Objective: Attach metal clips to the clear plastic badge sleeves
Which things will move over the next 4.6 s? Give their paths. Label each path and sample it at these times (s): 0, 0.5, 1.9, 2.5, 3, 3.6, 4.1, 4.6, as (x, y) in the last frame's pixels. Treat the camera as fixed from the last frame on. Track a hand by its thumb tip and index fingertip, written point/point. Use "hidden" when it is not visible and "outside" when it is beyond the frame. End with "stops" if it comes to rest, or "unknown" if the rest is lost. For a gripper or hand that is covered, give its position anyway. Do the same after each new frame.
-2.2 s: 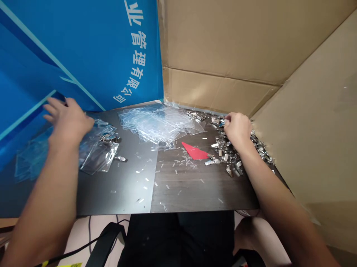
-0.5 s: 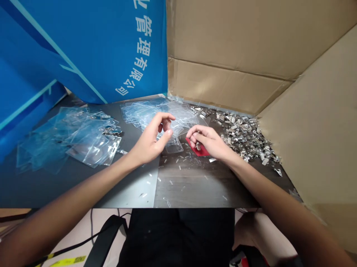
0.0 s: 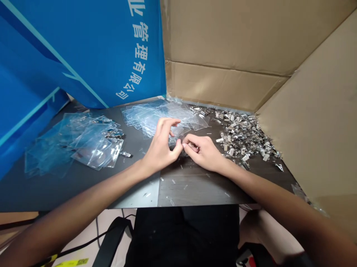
metal badge clip: (189, 145) (190, 141) (185, 140) (186, 138) stops
left hand: (178, 140)/(183, 124) (184, 138)/(181, 124) (183, 137)/(177, 125) (184, 139)/(177, 125) (185, 139)/(174, 124) (183, 139)/(173, 125) (184, 141)/(175, 124) (183, 140)/(175, 122)
right hand: (183, 146)/(189, 152) (185, 141)/(191, 148) (182, 141)/(181, 145) (187, 140)/(181, 139) (188, 139)/(179, 131) (185, 146)/(177, 131) (188, 143)/(176, 136) (188, 141)/(176, 137)

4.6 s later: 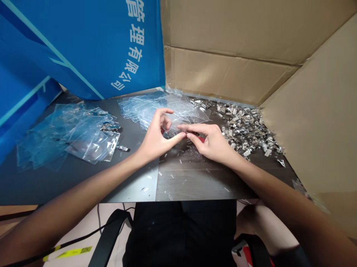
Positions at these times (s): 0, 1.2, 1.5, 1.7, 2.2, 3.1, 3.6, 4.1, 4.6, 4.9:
clear plastic badge sleeve: (176, 128) (107, 95) (83, 109) (82, 122) (87, 125) stops
clear plastic badge sleeve: hidden hidden hidden hidden (162, 118) (164, 121) (174, 123) (177, 123) (177, 130) (182, 136)
metal badge clip: hidden hidden hidden hidden (219, 111) (211, 112) (193, 130) (188, 135) (197, 134) (204, 127)
left hand: (182, 134)/(174, 115) (125, 97)/(115, 94) (111, 100)/(95, 100) (118, 104)/(95, 106) (151, 123)/(164, 115) (159, 130)/(155, 112) (179, 130)/(164, 122) (184, 131)/(173, 112) (182, 130)/(171, 128) (179, 132)/(175, 140)
right hand: (188, 135)/(175, 130) (212, 115)/(209, 111) (217, 117)/(211, 116) (222, 119)/(212, 116) (222, 115)/(215, 115) (213, 111)/(207, 115) (192, 131)/(189, 134) (187, 138)/(183, 141) (185, 132)/(184, 136) (186, 125)/(191, 130)

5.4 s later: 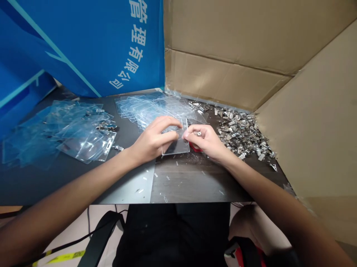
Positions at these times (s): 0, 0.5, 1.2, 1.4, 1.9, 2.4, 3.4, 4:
metal badge clip: (198, 133) (204, 132) (189, 138) (187, 138) (184, 138) (183, 137) (182, 138) (184, 140)
left hand: (173, 135)/(177, 139) (171, 131)/(173, 122) (181, 140)/(174, 119) (179, 139)/(174, 114) (179, 139)/(177, 109) (179, 137)/(174, 108) (178, 135)/(176, 112) (183, 137)/(179, 107)
right hand: (180, 135)/(185, 140) (189, 131)/(192, 137) (184, 140)/(178, 139) (185, 143)/(180, 138) (182, 137)/(184, 147) (182, 138)/(184, 146) (182, 140)/(189, 149) (180, 140)/(184, 149)

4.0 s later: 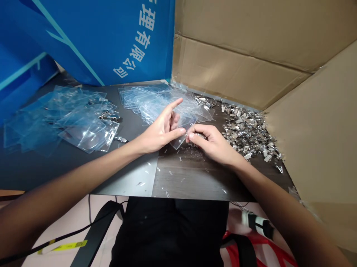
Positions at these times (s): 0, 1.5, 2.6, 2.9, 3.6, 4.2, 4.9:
clear plastic badge sleeve: (181, 131) (180, 122) (178, 114) (123, 81) (91, 112) (90, 103) (90, 103)
metal badge clip: (189, 135) (191, 132) (191, 130) (137, 109) (126, 108) (118, 107) (118, 107)
clear plastic badge sleeve: hidden hidden hidden hidden hidden (164, 118) (172, 115)
left hand: (189, 131)/(186, 100) (193, 136)/(180, 98) (188, 129)/(177, 94) (154, 88)/(126, 60) (119, 91)/(101, 92) (161, 122)/(166, 117) (168, 108)/(171, 112)
right hand: (186, 135)/(189, 144) (188, 136)/(183, 137) (186, 133)/(178, 129) (224, 114)/(220, 111) (219, 113)/(215, 110) (218, 116)/(212, 112) (210, 113)/(205, 107)

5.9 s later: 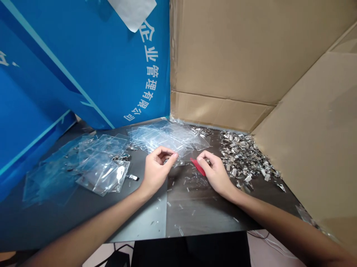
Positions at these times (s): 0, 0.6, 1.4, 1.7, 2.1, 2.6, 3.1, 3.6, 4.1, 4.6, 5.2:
clear plastic badge sleeve: (182, 158) (184, 171) (187, 176) (187, 180) (184, 180) (186, 178) (184, 181) stops
metal badge clip: (205, 161) (194, 166) (194, 168) (194, 169) (191, 169) (194, 164) (192, 167) (194, 169) stops
left hand: (179, 154)/(173, 155) (183, 165)/(183, 155) (185, 166)/(189, 155) (187, 168)/(190, 158) (187, 163)/(186, 167) (188, 167)/(187, 166) (190, 167)/(188, 169) (190, 170)/(184, 174) stops
right hand: (196, 157)/(200, 167) (191, 162)/(190, 170) (186, 172)/(188, 168) (192, 170)/(190, 168) (191, 171)/(189, 166) (193, 167)/(192, 161) (192, 167)/(191, 163) (190, 175)/(186, 169) (191, 175)/(184, 171) (192, 175)/(185, 173) (193, 173)/(185, 172)

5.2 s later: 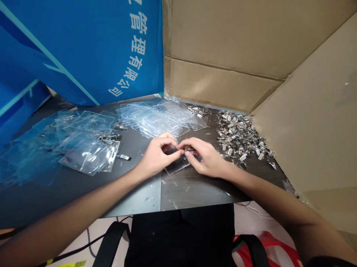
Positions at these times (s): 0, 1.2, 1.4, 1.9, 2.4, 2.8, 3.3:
clear plastic badge sleeve: (176, 160) (98, 122) (94, 131) (91, 138) stops
metal badge clip: (187, 150) (106, 137) (107, 137) hidden hidden hidden hidden
clear plastic badge sleeve: hidden hidden hidden hidden (160, 130) (159, 126) (167, 143)
left hand: (183, 151)/(179, 153) (103, 99)/(102, 103) (101, 108)/(97, 113) (128, 111)/(126, 108) (159, 133)/(160, 133) (150, 116)/(152, 124) (166, 129)/(164, 131)
right hand: (187, 153)/(178, 151) (210, 109)/(208, 110) (216, 103)/(209, 117) (215, 118)/(213, 118) (217, 126)/(212, 125) (217, 119)/(213, 120) (221, 112)/(213, 109)

